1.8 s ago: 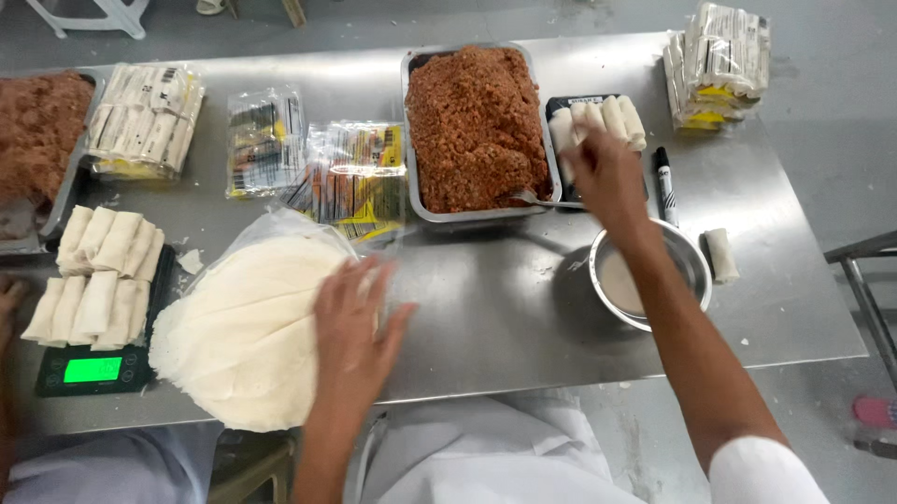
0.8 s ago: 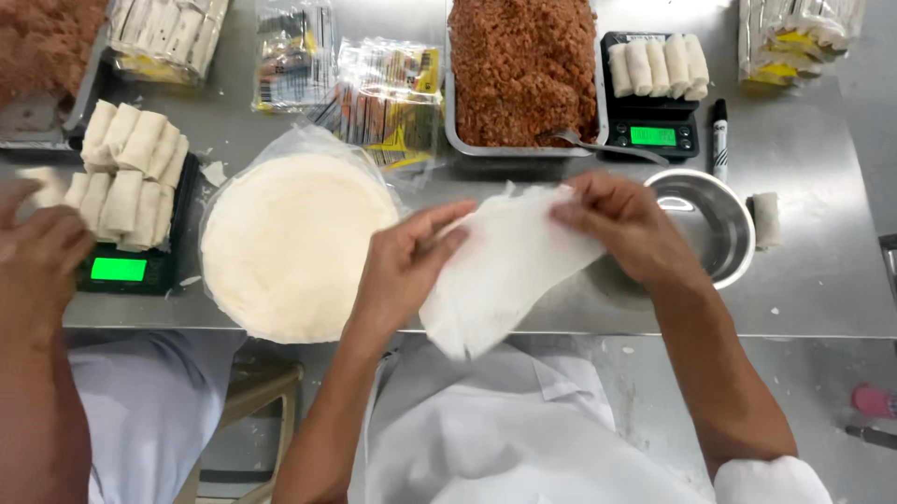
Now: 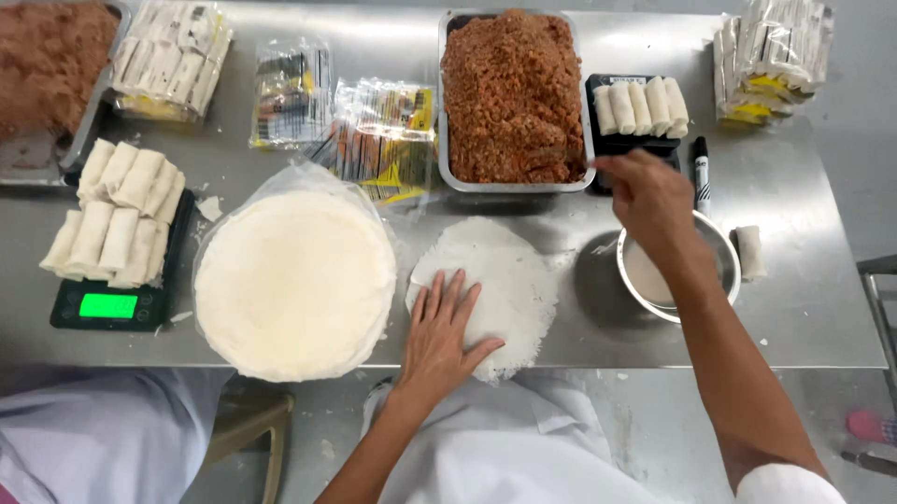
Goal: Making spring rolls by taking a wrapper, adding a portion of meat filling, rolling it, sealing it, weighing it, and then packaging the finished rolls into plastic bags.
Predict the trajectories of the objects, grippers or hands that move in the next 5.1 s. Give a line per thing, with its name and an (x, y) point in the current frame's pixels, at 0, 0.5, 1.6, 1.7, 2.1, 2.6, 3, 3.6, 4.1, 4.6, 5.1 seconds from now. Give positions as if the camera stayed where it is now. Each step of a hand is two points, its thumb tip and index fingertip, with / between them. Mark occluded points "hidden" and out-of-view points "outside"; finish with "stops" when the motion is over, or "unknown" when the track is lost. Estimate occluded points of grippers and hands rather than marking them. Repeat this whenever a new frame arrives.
thin wrapper made into a spring roll: (486, 294) (486, 294) (480, 272) (477, 267) (476, 268) (463, 267) (482, 290) (484, 292) (485, 285) (484, 272) (480, 267)
metal fork: (591, 164) (534, 170) (580, 187) stops
left hand: (507, 343)/(479, 286) (502, 338)/(467, 278) (472, 293)/(476, 288) (468, 281)/(473, 275) (499, 318)/(500, 304) (428, 323)/(434, 306) (491, 332)/(498, 309) (501, 350)/(503, 324) (479, 320)/(485, 316) (486, 302)/(485, 295) (475, 284)/(477, 277)
right hand: (607, 181)/(596, 170) (551, 174)/(532, 167) (526, 247)/(502, 235) (493, 296)/(477, 288) (513, 304)/(521, 305) (507, 306)/(492, 300) (558, 320)/(548, 311) (521, 248)/(489, 239) (503, 330)/(493, 318) (502, 297)/(494, 291) (501, 281)/(486, 269)

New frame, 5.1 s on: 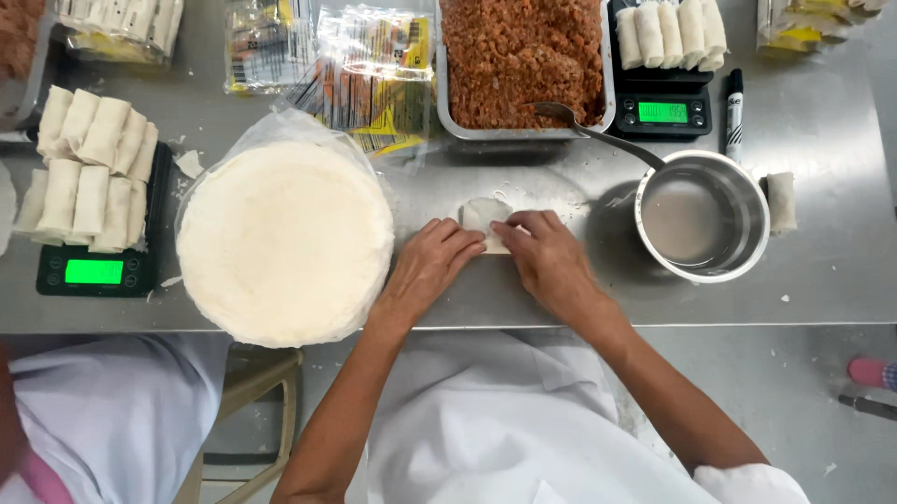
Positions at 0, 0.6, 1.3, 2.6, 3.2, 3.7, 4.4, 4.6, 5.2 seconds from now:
thin wrapper made into a spring roll: (486, 227) (493, 195) (719, 26) stops
bunch of round wrappers: hidden hidden (285, 242) (282, 244) (239, 195) (248, 238) outside outside (320, 257)
left hand: (482, 247)/(483, 239) (484, 190)/(486, 150) (349, 287)/(349, 276) (283, 292)/(178, 298) (237, 297)/(108, 293) (225, 191)/(159, 168) outside outside (283, 145)/(280, 141)
right hand: (510, 243)/(494, 230) (492, 219)/(487, 166) outside (321, 257)/(311, 260) (235, 89)/(241, 107) (201, 149)/(223, 171) (295, 308)/(278, 258) (293, 308)/(281, 261) (420, 219)/(414, 265)

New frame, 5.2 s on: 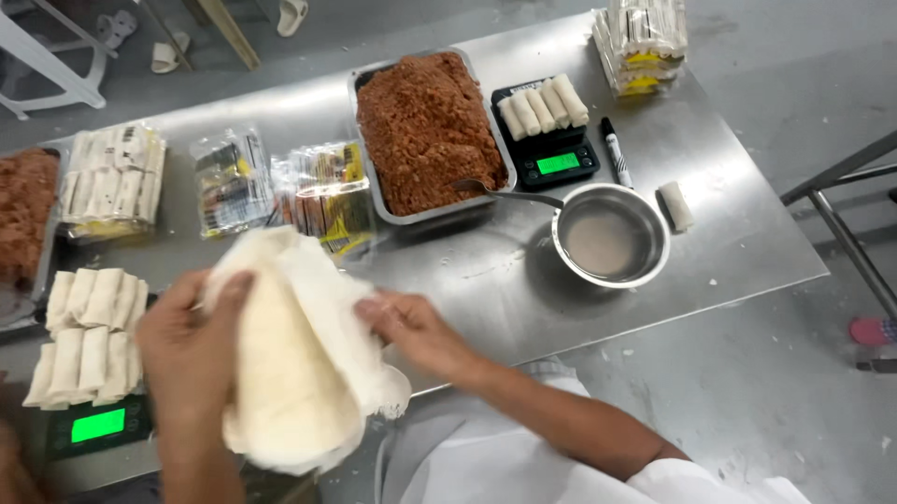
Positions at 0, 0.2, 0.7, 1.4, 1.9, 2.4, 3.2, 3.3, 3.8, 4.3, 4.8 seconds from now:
thin wrapper made into a spring roll: (570, 99) (570, 99) (570, 99) (570, 99) (567, 104) (667, 164) stops
metal fork: (507, 195) (507, 195) (507, 195) (507, 195) (507, 195) (507, 195) (506, 184) (505, 186) (490, 310) (510, 282) (496, 203)
bunch of round wrappers: (287, 357) (259, 376) (247, 386) stops
thin wrapper made into a spring roll: (350, 322) (393, 302) (467, 334) (456, 309) (457, 309) (457, 309) (457, 309) (457, 309) (457, 309) (448, 309) (444, 291)
left hand: (245, 278)/(242, 276) (193, 336)/(193, 349) (450, 297)/(453, 291) (455, 371)/(439, 352) (455, 343)/(426, 304) (466, 352)/(420, 303) (464, 362)/(423, 320) (467, 363)/(417, 313) (466, 362)/(407, 307) (464, 388)/(444, 362) (433, 303)/(434, 297)
right hand: (360, 305)/(367, 344) (457, 252)/(463, 266) (458, 291)/(457, 295) (560, 151)/(547, 143) (560, 102)/(582, 86) (668, 152)/(675, 145) (519, 183)/(507, 182) (520, 185)/(509, 180) (521, 313)/(501, 311) (539, 279)/(523, 280) (456, 321)/(432, 315)

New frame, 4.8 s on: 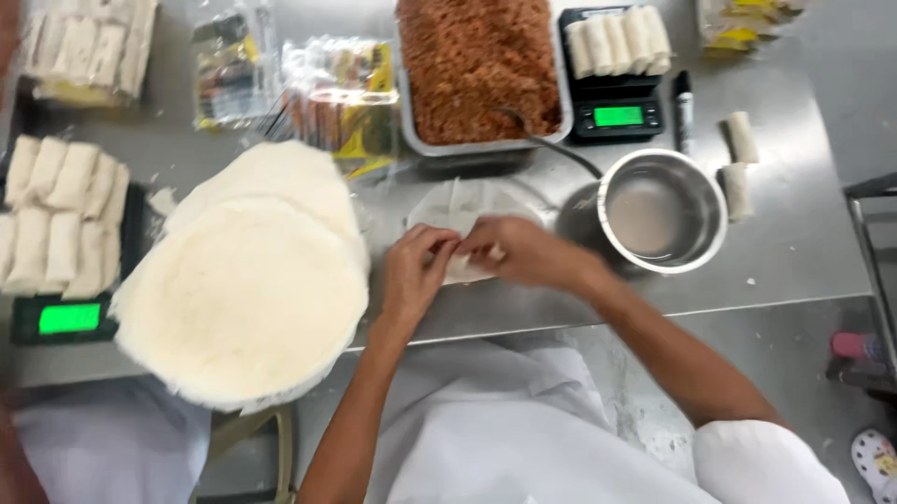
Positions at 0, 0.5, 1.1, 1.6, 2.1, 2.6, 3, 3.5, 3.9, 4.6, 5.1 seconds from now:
bunch of round wrappers: (238, 302) (238, 302) (238, 302) (238, 302) (238, 302) (238, 302) (238, 302) (238, 302) (238, 302) (256, 294) (319, 305)
thin wrapper made into a spring roll: (469, 231) (470, 226) (458, 247) (477, 252) (475, 256) (481, 243) (478, 241) (471, 226) (468, 204) (653, 30) (656, 40)
left hand: (456, 243)/(459, 237) (500, 279)/(501, 260) (429, 287)/(440, 273) (500, 309)/(486, 285) (484, 313)/(484, 270) (478, 265)/(479, 266) (480, 254)/(472, 260) (463, 237)/(467, 232) (466, 217)/(472, 170) (244, 243)/(194, 219) (293, 296)/(293, 276)
right hand: (478, 266)/(453, 255) (511, 266)/(525, 254) (504, 288)/(483, 285) (663, 200)/(638, 187) (496, 220)/(458, 213) (498, 273)/(495, 267) (500, 266)/(489, 257) (507, 253)/(475, 230) (484, 227)/(467, 181) (661, 9)/(668, 16) (415, 318)/(405, 199)

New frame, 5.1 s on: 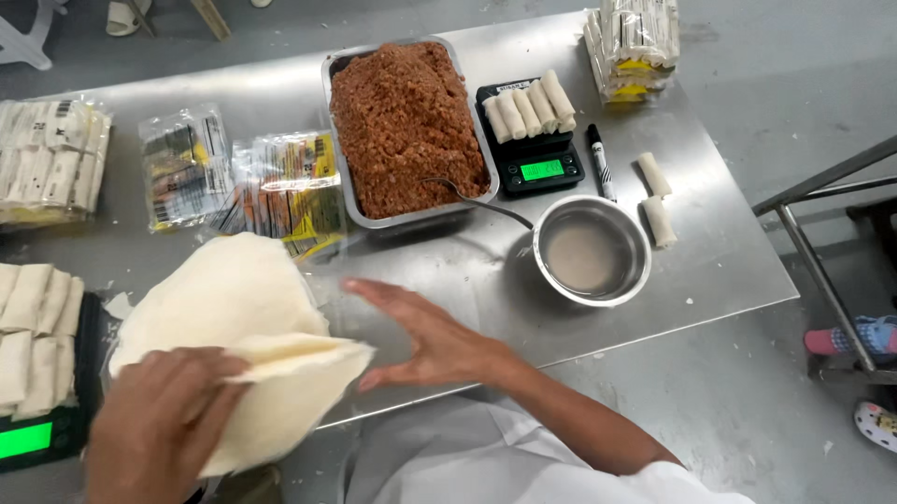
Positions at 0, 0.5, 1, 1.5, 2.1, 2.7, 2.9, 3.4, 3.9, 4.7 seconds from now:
bunch of round wrappers: (273, 392) (410, 339) (418, 333) (419, 363) (190, 402) stops
thin round wrapper: hidden hidden hidden hidden (475, 368) (451, 299) (452, 299) (449, 304) (448, 314) (424, 348)
left hand: (244, 389)/(242, 369) (356, 353)/(389, 335) (371, 354)/(394, 329) (369, 351)/(372, 320) (405, 347)/(414, 346) (404, 345)/(400, 328) (401, 343)/(402, 328) (415, 358)/(404, 332) (405, 337)/(391, 308) (385, 323)/(393, 294)
right hand: (363, 392)/(342, 280) (413, 417)/(399, 382) (398, 369)/(397, 364) (459, 287)/(449, 280) (417, 324)/(406, 323) (418, 344)/(417, 345) (411, 373)/(419, 343) (441, 343)/(433, 350) (424, 332)/(415, 331) (416, 294)/(418, 284)

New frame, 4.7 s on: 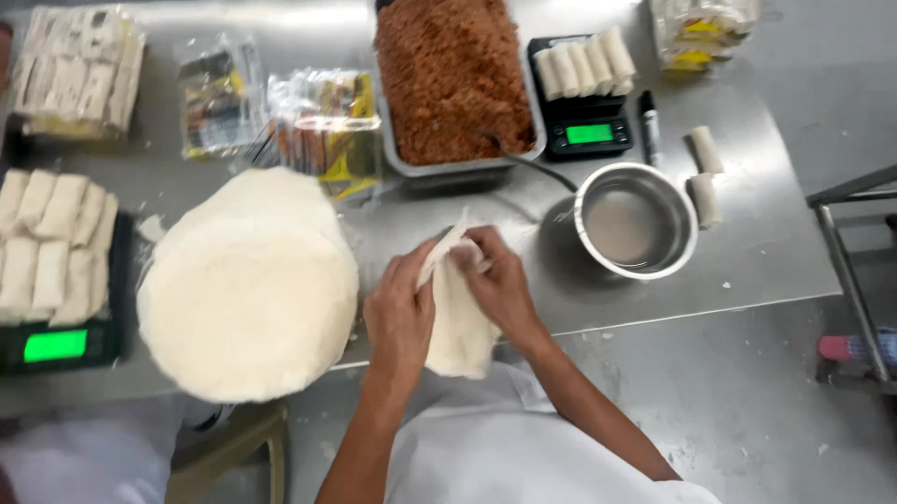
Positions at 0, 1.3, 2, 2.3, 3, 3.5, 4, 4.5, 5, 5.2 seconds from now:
metal fork: (527, 161) (527, 161) (522, 148) (504, 233) (528, 239) (523, 159) stops
thin round wrapper: (457, 301) (441, 255) (438, 263) (438, 263) (432, 262) (427, 245) (439, 234) (414, 241) (453, 276) (456, 279)
left hand: (424, 270)/(434, 241) (452, 309)/(447, 306) (454, 315)/(414, 266) (456, 322)/(403, 263) (447, 340)/(432, 324) (420, 252)/(417, 256) (466, 282)/(466, 266) (387, 298)/(389, 282) (474, 318)/(468, 281) (474, 326)/(477, 306)
right hand: (455, 247)/(455, 237) (531, 170)/(541, 139) (544, 155)/(524, 143) (535, 243)/(513, 224) (567, 240)/(547, 241) (452, 260)/(432, 255) (474, 268)/(484, 255) (464, 273)/(442, 267) (603, 249)/(596, 252) (628, 223)/(608, 215)

